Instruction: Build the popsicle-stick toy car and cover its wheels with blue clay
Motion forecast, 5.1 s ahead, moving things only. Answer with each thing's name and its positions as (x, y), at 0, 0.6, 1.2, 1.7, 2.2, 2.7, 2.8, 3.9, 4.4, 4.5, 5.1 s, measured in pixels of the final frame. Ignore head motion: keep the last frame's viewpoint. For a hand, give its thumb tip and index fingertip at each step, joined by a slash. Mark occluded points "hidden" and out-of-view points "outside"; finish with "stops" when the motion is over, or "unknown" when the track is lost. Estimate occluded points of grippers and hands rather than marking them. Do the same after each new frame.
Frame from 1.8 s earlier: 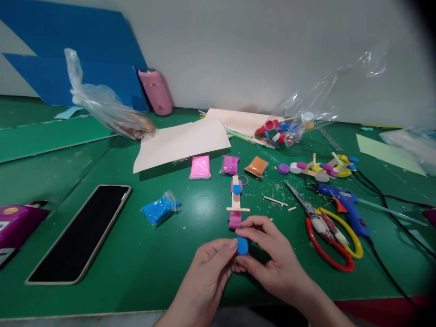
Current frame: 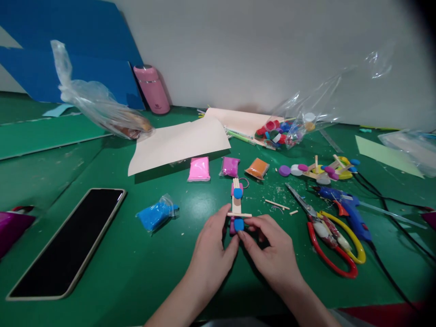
right hand: (244, 233)/(241, 224) (244, 231)/(243, 225) (245, 231)/(254, 216) (242, 231)/(250, 220) (241, 231)/(242, 227) (242, 232)/(251, 226) (242, 231)/(252, 225) (244, 237)/(235, 231) (243, 230)/(254, 212) (242, 230)/(254, 211) (242, 229)/(250, 205)

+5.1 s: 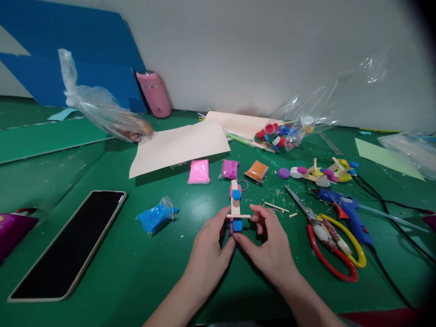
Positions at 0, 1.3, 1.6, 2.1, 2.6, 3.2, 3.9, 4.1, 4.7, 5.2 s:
left hand: (231, 235)/(234, 209) (231, 235)/(233, 208) (232, 236)/(233, 209) (234, 245)/(232, 228) (235, 249)/(236, 225) (235, 248)/(236, 224) (233, 243)/(230, 219) (229, 238)/(229, 205) (231, 232)/(241, 200) (231, 232)/(241, 200)
right hand: (241, 231)/(249, 208) (241, 231)/(249, 206) (242, 233)/(250, 207) (250, 236)/(244, 227) (249, 239)/(239, 223) (250, 242)/(240, 224) (251, 235)/(250, 217) (245, 233)/(251, 205) (238, 229)/(243, 199) (238, 229)/(243, 199)

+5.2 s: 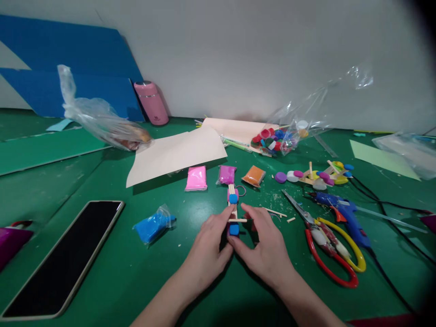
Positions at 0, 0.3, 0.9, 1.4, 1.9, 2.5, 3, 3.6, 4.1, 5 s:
left hand: (228, 240)/(237, 207) (229, 241)/(234, 207) (233, 248)/(241, 230) (236, 248)/(240, 229) (228, 248)/(236, 228) (226, 252)/(237, 236) (228, 251)/(237, 230) (229, 250)/(239, 228) (227, 253)/(237, 237) (229, 254)/(236, 237)
right hand: (236, 236)/(240, 206) (247, 234)/(245, 213) (248, 236)/(238, 228) (248, 237)/(236, 229) (249, 236)/(237, 228) (249, 238)/(237, 229) (249, 239)/(237, 228) (250, 237)/(240, 229) (250, 235)/(245, 221) (243, 243)/(230, 229)

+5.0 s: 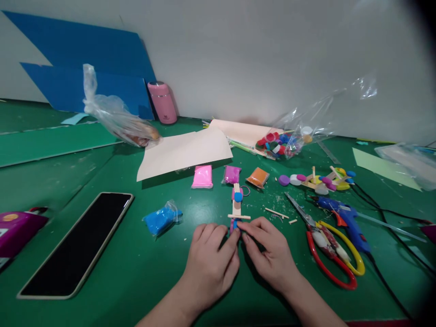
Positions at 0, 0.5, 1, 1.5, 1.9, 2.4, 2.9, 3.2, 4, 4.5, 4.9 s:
left hand: (234, 248)/(241, 233) (229, 236)/(233, 224) (237, 222)/(242, 212) (236, 221)/(245, 216) (236, 221)/(245, 216) (232, 222)/(239, 221) (230, 238)/(239, 225) stops
right hand: (247, 239)/(236, 224) (253, 232)/(252, 217) (244, 225)/(244, 209) (242, 224)/(240, 218) (242, 223)/(240, 219) (253, 236)/(246, 223) (250, 245)/(240, 225) (249, 245)/(240, 226) (250, 246)/(242, 226) (251, 242)/(241, 223) (250, 241)/(240, 224)

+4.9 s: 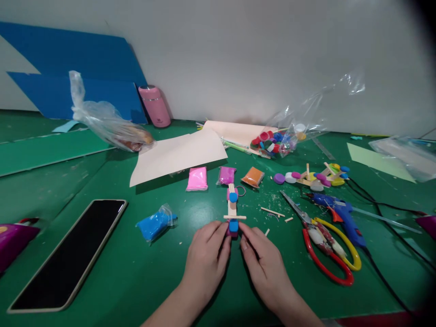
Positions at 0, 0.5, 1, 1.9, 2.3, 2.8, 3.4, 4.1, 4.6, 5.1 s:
blue clay disc: (234, 226) (234, 226) (234, 226) (233, 226) (233, 227) (218, 226) (213, 221) stops
popsicle-stick toy car: (232, 211) (232, 211) (232, 210) (232, 211) (232, 211) (234, 221) stops
left hand: (227, 239)/(232, 226) (227, 238)/(233, 226) (227, 238)/(233, 225) (229, 239)/(230, 222) (238, 235)/(228, 233) (218, 232)/(221, 227) (211, 228)/(218, 214) (217, 225)/(224, 221) stops
right hand: (245, 242)/(235, 225) (247, 244)/(236, 227) (247, 245)/(236, 228) (253, 237)/(247, 217) (261, 221)/(253, 205) (276, 219)/(271, 206) (272, 220)/(271, 207) (260, 227)/(259, 206) (258, 229)/(256, 207) (256, 231)/(255, 209)

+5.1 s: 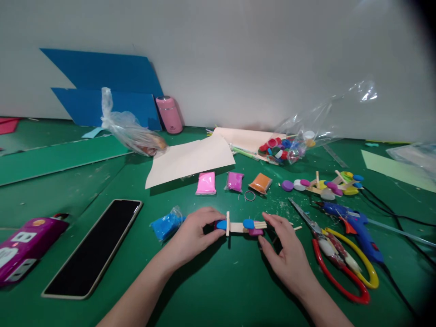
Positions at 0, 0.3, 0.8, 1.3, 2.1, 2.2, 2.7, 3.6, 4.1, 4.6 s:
bag of blue clay: (167, 224) (167, 224) (167, 224) (167, 224) (167, 224) (171, 224) (217, 279) (244, 295) (239, 291) (243, 292)
left hand: (226, 229)/(233, 226) (224, 230)/(231, 225) (225, 231)/(231, 225) (221, 232)/(229, 223) (169, 232)/(160, 215) (173, 231)/(163, 216) (216, 295)/(206, 269) (250, 312)/(247, 277) (244, 304)/(240, 271) (247, 308)/(246, 274)
right hand: (264, 237)/(262, 215) (263, 238)/(261, 216) (263, 239)/(261, 216) (262, 240)/(262, 214) (301, 239)/(293, 234) (300, 244)/(292, 236) (258, 292)/(250, 271) (268, 285)/(262, 291) (271, 282)/(262, 282) (263, 285)/(260, 288)

